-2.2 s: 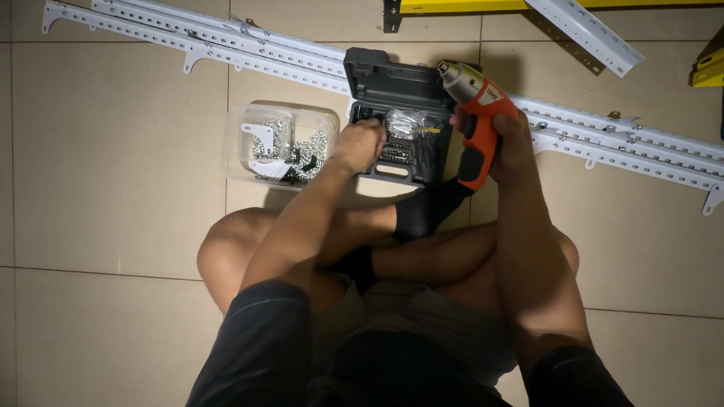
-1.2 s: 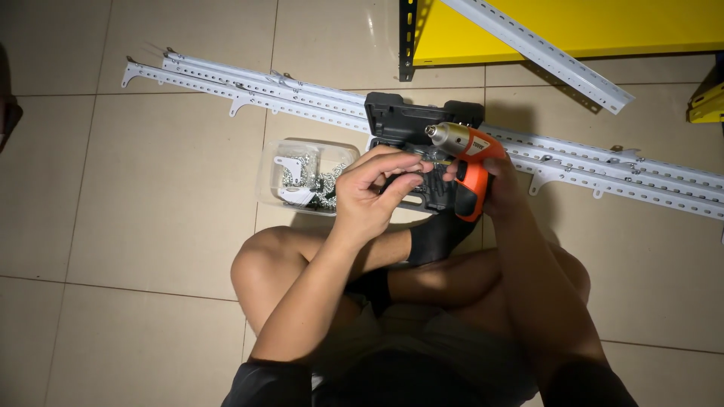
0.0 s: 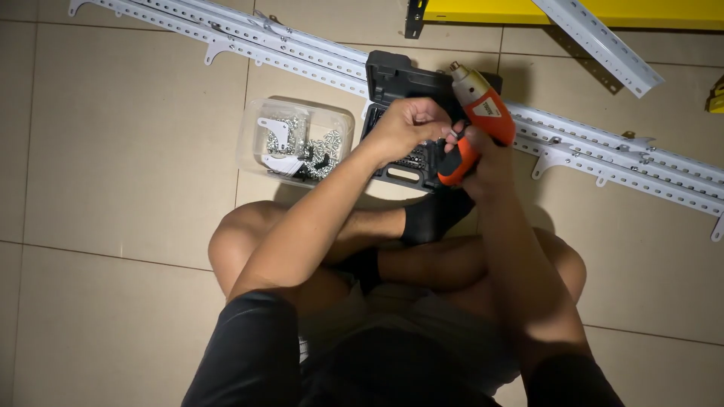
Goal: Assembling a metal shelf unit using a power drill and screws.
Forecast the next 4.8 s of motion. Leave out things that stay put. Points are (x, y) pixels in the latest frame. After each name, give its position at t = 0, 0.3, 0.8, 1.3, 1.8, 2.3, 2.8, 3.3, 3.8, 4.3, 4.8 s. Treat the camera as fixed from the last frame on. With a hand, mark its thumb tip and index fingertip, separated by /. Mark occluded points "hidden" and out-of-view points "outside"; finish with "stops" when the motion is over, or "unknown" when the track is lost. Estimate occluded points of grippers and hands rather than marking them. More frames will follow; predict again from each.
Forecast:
orange cordless drill: (482, 118) (480, 119) (485, 123) (480, 126) (477, 130) (493, 120) (489, 121) (493, 121) (517, 117) (526, 118) (533, 113)
black plastic tool case: (412, 130) (412, 130) (412, 130) (412, 130) (412, 130) (412, 130) (412, 130) (412, 130) (420, 126) (414, 151) (415, 150)
left hand: (447, 129)/(449, 127) (444, 119)/(444, 122) (378, 155)/(385, 154) (390, 157)/(394, 152) (403, 144)/(406, 138) (389, 142)/(390, 145) (394, 137)/(395, 139) (393, 146)/(394, 147) (417, 111)/(416, 74) (390, 162)/(367, 132) (384, 154)/(374, 156)
right hand: (470, 131)/(466, 120) (477, 133)/(467, 114) (481, 135)/(472, 117) (476, 137)/(469, 116) (474, 146)/(460, 117) (493, 131)/(482, 112) (488, 133)/(478, 111) (490, 132)/(480, 111) (517, 130)/(502, 109) (527, 131)/(514, 107) (532, 125)/(522, 104)

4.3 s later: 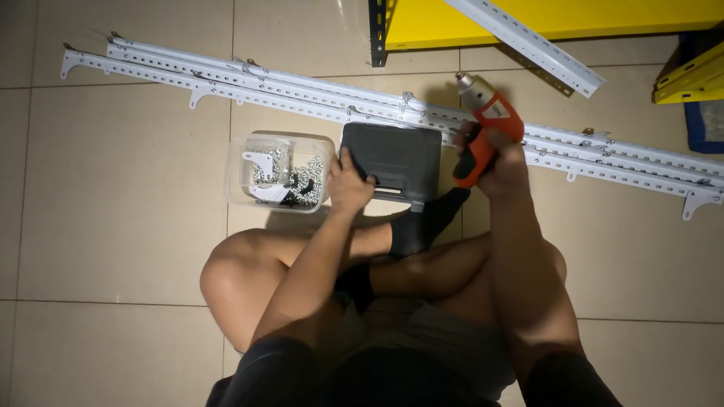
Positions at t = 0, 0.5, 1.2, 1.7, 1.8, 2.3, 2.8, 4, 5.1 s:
orange cordless drill: (491, 120) (497, 115) (552, 101) (515, 114) (508, 118) (496, 100) (438, 135) (483, 135) (489, 122)
black plastic tool case: (391, 162) (392, 161) (450, 39) outside outside outside stops
long white slotted rail with brackets: (373, 121) (373, 121) (373, 121) (373, 121) (373, 121) (373, 121) (373, 121) (373, 121) (356, 163)
small metal screwdriver bit: hidden hidden hidden hidden hidden (459, 111) (382, 109) hidden (443, 85)
left hand: (371, 175)/(345, 148) (365, 168)/(356, 170) (400, 55)/(408, 75) (442, 0)/(440, 24) outside/(448, 18) (448, 105)/(453, 107) (372, 100)/(377, 98) (407, 146)/(402, 138) (338, 140)/(330, 138)
right hand: (493, 131)/(478, 110) (498, 126)/(486, 106) (556, 107)/(541, 88) (519, 122)/(501, 106) (512, 124)/(493, 111) (497, 109)/(479, 96) (439, 144)/(428, 119) (480, 145)/(471, 127) (486, 126)/(480, 114)

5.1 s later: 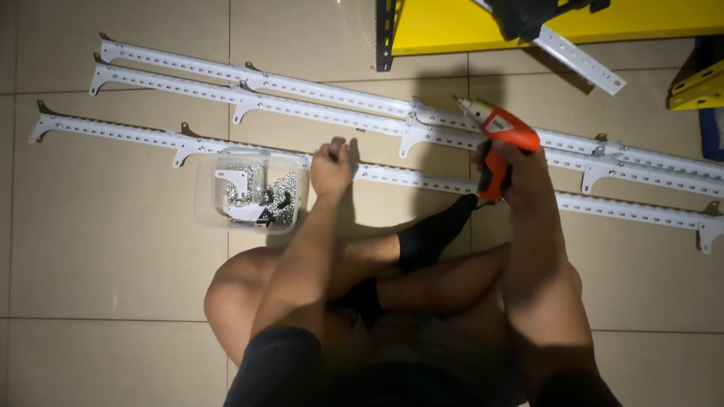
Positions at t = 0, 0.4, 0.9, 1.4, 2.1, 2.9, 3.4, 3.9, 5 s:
orange cordless drill: (502, 136) (475, 149) (455, 151) (439, 173) (423, 210) (403, 250) (402, 252) (408, 254) (410, 259)
long white slotted rail with brackets: (368, 173) (373, 173) (375, 175) (377, 173) (363, 156) (353, 175) (356, 179) (357, 179) (362, 183)
small metal screwdriver bit: (457, 98) (439, 114) (416, 133) (395, 152) (379, 164) (375, 193) (378, 195) (382, 194) (389, 198)
left hand: (348, 148)/(340, 146) (369, 132)/(357, 130) (339, 142)/(338, 161) (361, 163)/(372, 167) (350, 166)/(356, 155) (359, 191)/(360, 178) (362, 192)/(365, 178) (365, 194)/(369, 182) (373, 201)/(379, 183)
right hand: (500, 140)/(493, 128) (472, 156)/(469, 147) (445, 165)/(443, 145) (431, 187)/(430, 167) (415, 230)/(425, 186) (399, 272)/(413, 223) (399, 269)/(412, 226) (394, 273)/(422, 226) (395, 276)/(424, 231)

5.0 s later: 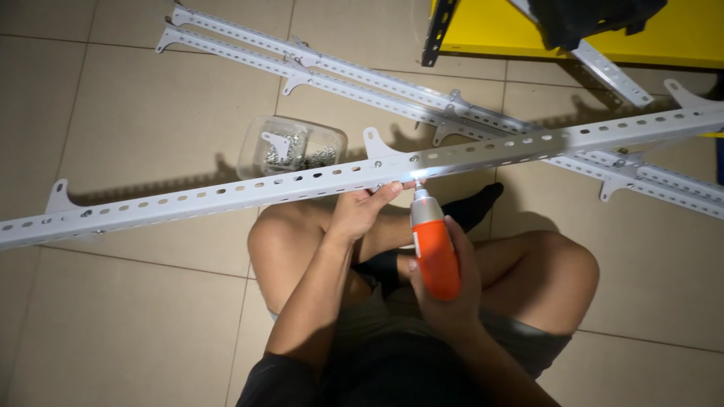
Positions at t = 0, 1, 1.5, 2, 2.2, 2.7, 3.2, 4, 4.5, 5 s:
orange cordless drill: (433, 246) (432, 248) (432, 248) (434, 248) (435, 248) (437, 247) (441, 249) (431, 259) (427, 261) (449, 273)
small metal screwdriver bit: (419, 184) (418, 183) (419, 185) (419, 184) (420, 185) (416, 185) (417, 188) (415, 190) (415, 192) (430, 202)
left hand: (401, 186)/(409, 170) (401, 184)/(409, 169) (400, 187)/(406, 170) (401, 188)/(407, 172) (399, 188)/(408, 175) (397, 188)/(405, 176) (398, 188)/(406, 178) (397, 192)/(406, 180) (399, 191)/(403, 185) (389, 181)/(400, 174)
right hand: (417, 261)/(450, 221) (420, 264)/(450, 219) (425, 265)/(449, 220) (423, 264)/(449, 221) (421, 264)/(452, 220) (419, 268)/(451, 221) (421, 270)/(452, 224) (411, 274)/(447, 232) (414, 273)/(448, 236) (429, 280)/(470, 248)

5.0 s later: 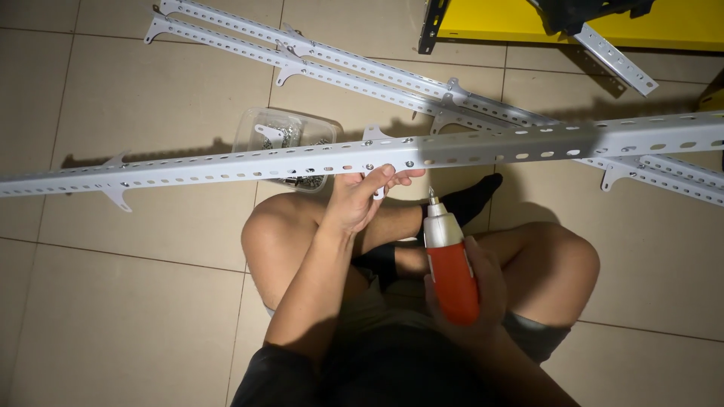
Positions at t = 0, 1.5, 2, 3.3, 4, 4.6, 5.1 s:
orange cordless drill: (450, 266) (503, 223) (516, 213) (503, 181) (513, 175) (519, 124) (496, 151)
long white slotted rail with brackets: (387, 155) (392, 139) (393, 139) (410, 150) stops
small metal screwdriver bit: (431, 192) (448, 167) (465, 157) (434, 151) (418, 118) (404, 89) (452, 94)
left hand: (389, 170)/(400, 163) (392, 141)/(399, 139) (390, 134)/(402, 136) (433, 159)/(439, 147) (403, 122)/(399, 134) (397, 97)/(402, 98) (443, 96)/(447, 92)
right hand: (431, 273)/(472, 240) (511, 246)/(479, 214) (525, 231)/(490, 199) (504, 183)/(475, 170) (514, 180)/(486, 164) (517, 122)/(496, 111) (476, 147)/(477, 145)

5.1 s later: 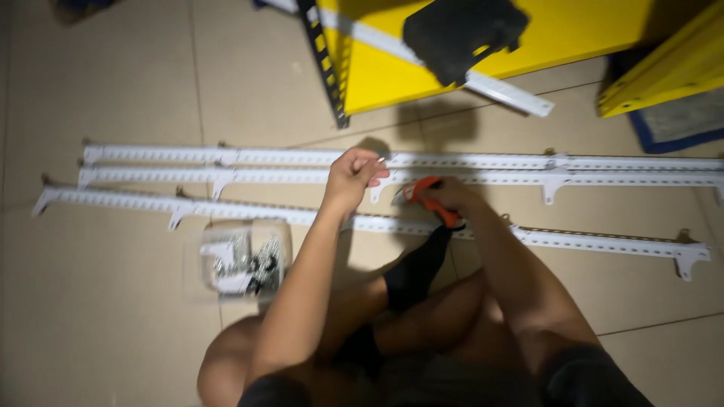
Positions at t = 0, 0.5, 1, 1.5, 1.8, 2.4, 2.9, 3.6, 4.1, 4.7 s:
black plastic tool case: (464, 34) (456, 14) (436, 22) (432, 21) (419, 27) (412, 17) (408, 29) stops
small metal screwdriver bit: (380, 161) (362, 165) (371, 154) (372, 123) (372, 104) hidden hidden hidden hidden hidden
left hand: (373, 165)/(376, 160) (353, 164)/(356, 162) (363, 153)/(366, 153) (371, 129)/(373, 128) (377, 113)/(378, 116) (369, 59)/(370, 56) (372, 61)/(376, 64) (374, 68)/(381, 67) (378, 65)/(382, 59) (409, 70)/(411, 65)
right hand: (420, 195)/(421, 192) (467, 68)/(468, 43) (446, 65)/(442, 57) (421, 70)/(420, 55) (409, 72)/(408, 57) outside outside outside (471, 3)/outside (465, 6)/outside

